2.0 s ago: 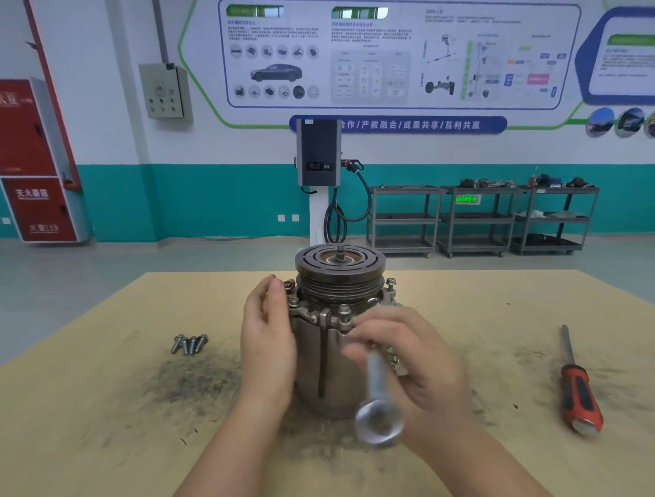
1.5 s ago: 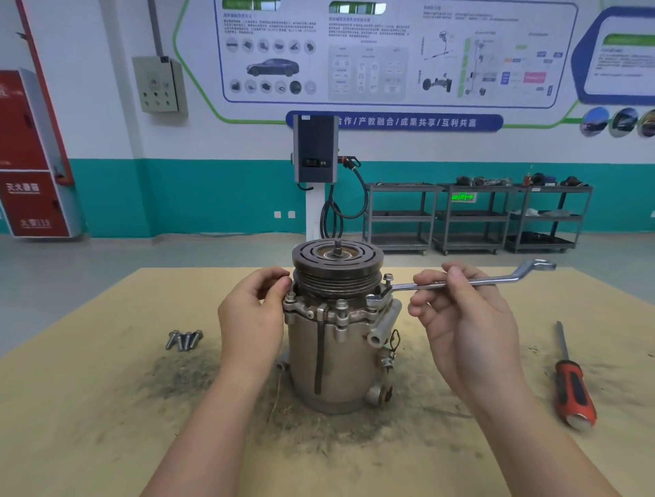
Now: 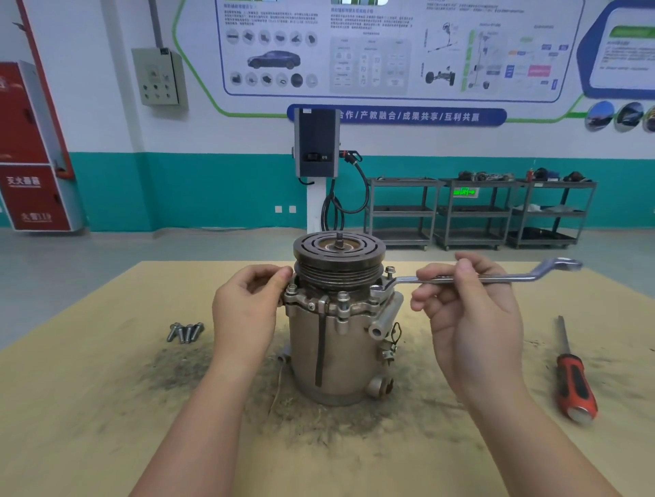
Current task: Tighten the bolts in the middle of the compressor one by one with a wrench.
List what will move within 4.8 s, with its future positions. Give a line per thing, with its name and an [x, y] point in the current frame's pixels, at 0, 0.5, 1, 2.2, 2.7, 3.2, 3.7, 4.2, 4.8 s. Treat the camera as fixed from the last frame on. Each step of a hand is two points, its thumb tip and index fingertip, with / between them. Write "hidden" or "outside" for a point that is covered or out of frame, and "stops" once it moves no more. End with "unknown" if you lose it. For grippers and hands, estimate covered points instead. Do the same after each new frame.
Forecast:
silver offset ring wrench: [476, 279] [485, 300] [491, 285] [464, 285] [405, 367] [341, 352] [466, 355] [467, 282] [393, 361]
left hand: [283, 268]/[286, 272] [366, 326]/[290, 247] [365, 324]/[287, 247] [364, 321]/[295, 250] [360, 310]/[291, 254] [342, 300]/[286, 255] [366, 318]/[288, 247] [367, 315]/[292, 246] [358, 312]/[285, 247]
right hand: [460, 264]/[458, 261] [454, 271]/[443, 274] [462, 268]/[458, 264] [439, 280]/[447, 270] [355, 303]/[359, 335] [323, 333]/[321, 282] [402, 301]/[407, 280] [439, 275]/[443, 261] [348, 312]/[352, 330]

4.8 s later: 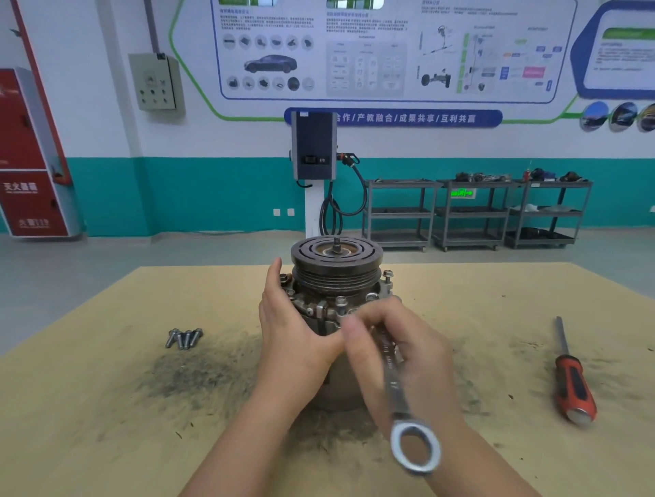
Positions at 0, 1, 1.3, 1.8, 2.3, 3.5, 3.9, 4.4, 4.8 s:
silver offset ring wrench: [390, 367] [453, 270] [470, 297] [411, 241] [433, 246] [434, 263] [412, 312] [383, 291] [439, 242]
metal compressor with pulley: [337, 324] [341, 324] [343, 314] [337, 304] [336, 301] [328, 299] [326, 304] stops
left hand: [356, 317]/[282, 252] [385, 316]/[308, 260] [381, 297]/[310, 252] [379, 282]/[310, 246] [367, 293]/[304, 254] [357, 301]/[275, 242] [362, 302]/[269, 265] [361, 294]/[262, 269] [378, 298]/[276, 273]
right hand: [345, 319]/[349, 336] [427, 255]/[429, 259] [420, 269]/[439, 251] [385, 229]/[376, 216] [419, 247]/[420, 233] [416, 260]/[426, 257] [380, 277]/[384, 269] [362, 277]/[359, 267] [411, 244]/[422, 223]

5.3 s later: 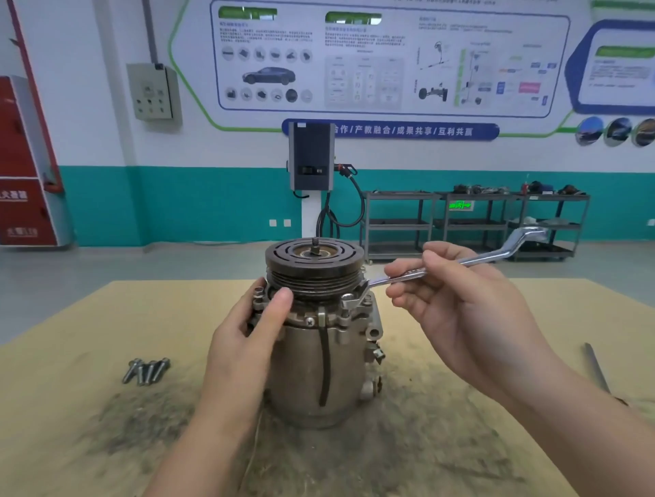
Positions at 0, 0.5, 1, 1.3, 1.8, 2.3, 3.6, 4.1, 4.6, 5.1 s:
silver offset ring wrench: [445, 266] [468, 273] [480, 286] [507, 338] [524, 244] [471, 274] [458, 304] [431, 315] [422, 323] [439, 319]
metal compressor with pulley: [316, 333] [332, 341] [333, 339] [334, 342] [340, 344] [336, 344] stops
left hand: [288, 296]/[292, 271] [289, 285]/[253, 271] [319, 300]/[309, 267] [302, 296]/[277, 260] [353, 334]/[319, 276] [343, 332]/[266, 266] [342, 335]/[278, 273] [343, 338]/[258, 265] [343, 334]/[266, 271] [307, 313]/[270, 275]
right hand: [417, 254]/[421, 252] [455, 261]/[457, 253] [463, 273]/[476, 264] [437, 303]/[425, 278] [465, 240]/[482, 215] [445, 274]/[452, 258] [414, 275]/[402, 278] [353, 350]/[371, 299] [356, 339]/[371, 306] [385, 331]/[385, 308]

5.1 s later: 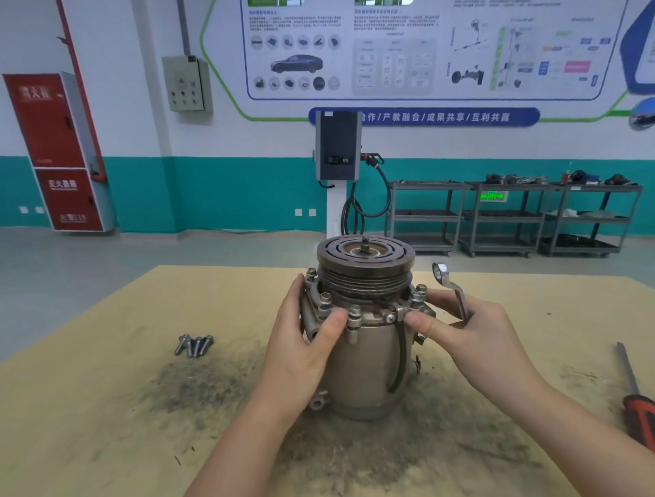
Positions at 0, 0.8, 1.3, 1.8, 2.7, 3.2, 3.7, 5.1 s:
silver offset ring wrench: [464, 310] [452, 315] [445, 314] [526, 262] [534, 296] [399, 325] [438, 212] [490, 275]
left hand: [340, 300]/[305, 264] [333, 306]/[291, 273] [322, 309]/[312, 278] [382, 326]/[302, 256] [375, 322]/[324, 262] [373, 328]/[319, 264] [511, 302]/[399, 230] [378, 334]/[329, 263]
right hand: [411, 319]/[412, 299] [400, 333]/[410, 298] [386, 336]/[406, 297] [545, 212]/[510, 251] [524, 275]/[524, 283] [381, 301]/[387, 317] [417, 223]/[420, 215] [482, 264]/[488, 257]

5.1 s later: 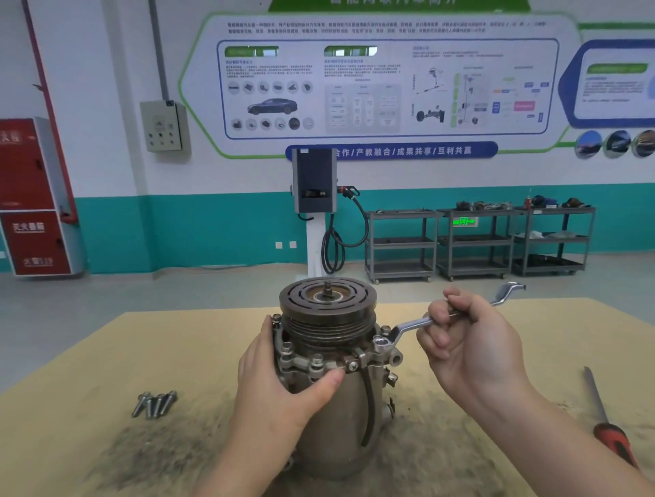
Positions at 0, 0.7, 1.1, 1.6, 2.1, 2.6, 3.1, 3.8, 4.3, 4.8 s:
silver offset ring wrench: [450, 313] [472, 325] [479, 367] [449, 322] [458, 312] [443, 317] [354, 406] [450, 315] [443, 380] [488, 288]
left hand: [342, 384]/[294, 308] [342, 379]/[297, 310] [339, 377]/[290, 309] [342, 375]/[297, 315] [341, 375]/[295, 312] [341, 378]/[293, 307] [349, 370]/[307, 318] [340, 362]/[281, 306] [338, 366]/[303, 314] [337, 368]/[305, 317]
right hand: [443, 302]/[446, 295] [462, 311]/[468, 305] [443, 333]/[442, 330] [395, 306]/[393, 312] [448, 308]/[456, 303] [437, 307]/[451, 314] [338, 376]/[346, 367] [440, 311]/[444, 295] [398, 349]/[381, 347] [476, 274]/[486, 259]

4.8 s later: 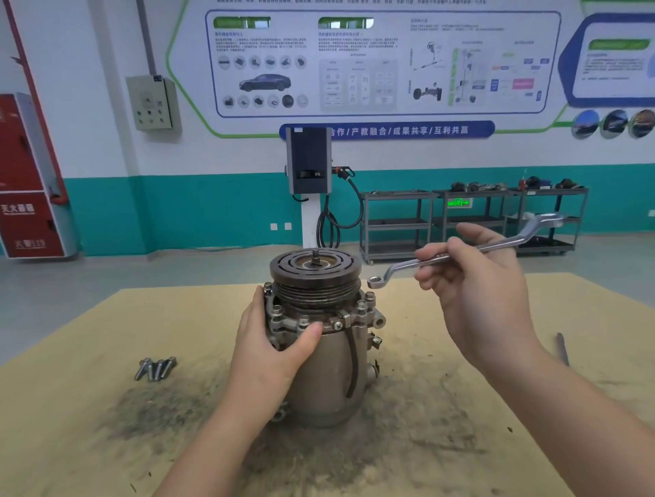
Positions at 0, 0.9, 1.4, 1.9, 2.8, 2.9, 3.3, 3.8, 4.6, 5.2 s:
silver offset ring wrench: [463, 253] [421, 357] [461, 265] [441, 292] [446, 300] [457, 314] [275, 324] [466, 307] [447, 349] [466, 298]
metal compressor with pulley: [318, 337] [318, 338] [320, 338] [320, 339] [318, 338] [317, 339] [317, 339] [320, 341] [319, 350] [313, 350]
left hand: [323, 327]/[294, 283] [322, 327]/[292, 282] [320, 327]/[284, 280] [323, 328]/[282, 278] [323, 329]/[284, 282] [326, 332]/[283, 285] [285, 331]/[283, 293] [316, 347]/[301, 288] [320, 358]/[280, 286] [314, 352]/[293, 300]
right hand: [452, 242]/[461, 226] [370, 317]/[359, 319] [435, 259]/[447, 242] [427, 287]/[433, 276] [430, 280]/[434, 281] [434, 293]/[435, 289] [265, 334]/[258, 318] [462, 297]/[463, 289] [419, 303]/[389, 316] [451, 272]/[434, 280]

